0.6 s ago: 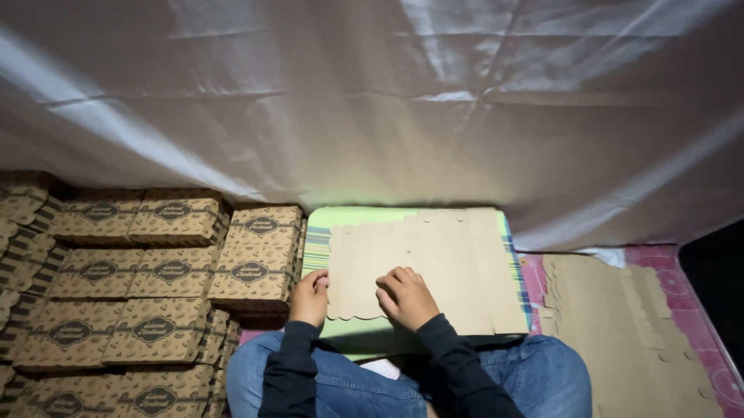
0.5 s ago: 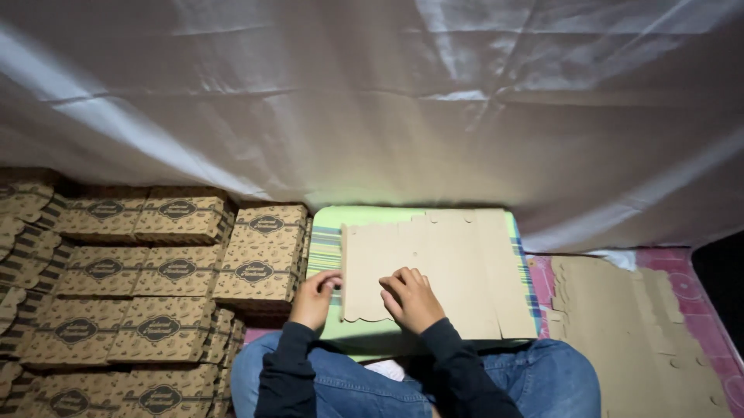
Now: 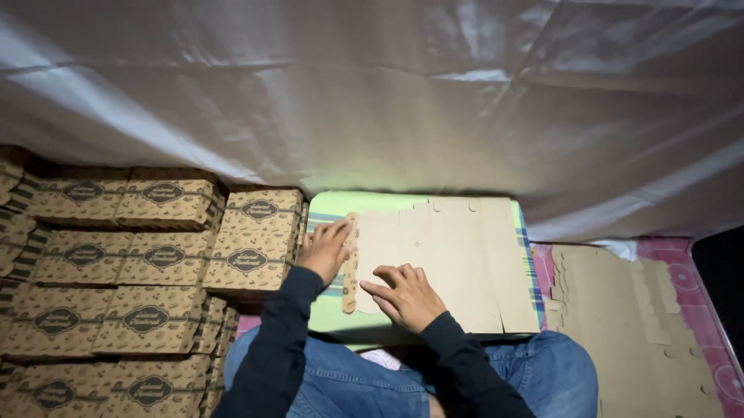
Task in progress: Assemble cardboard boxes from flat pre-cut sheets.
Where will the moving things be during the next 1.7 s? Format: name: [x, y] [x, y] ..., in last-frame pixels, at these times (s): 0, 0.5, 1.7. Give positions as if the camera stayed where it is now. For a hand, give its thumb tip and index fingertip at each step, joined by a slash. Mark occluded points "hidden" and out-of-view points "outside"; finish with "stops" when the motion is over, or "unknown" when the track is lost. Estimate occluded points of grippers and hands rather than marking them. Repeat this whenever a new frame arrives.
left hand: [349, 249]/[350, 228] [345, 287]/[347, 264] [422, 294]/[418, 284]
right hand: [376, 298]/[364, 286] [374, 297]/[367, 289] [466, 273]/[455, 266]

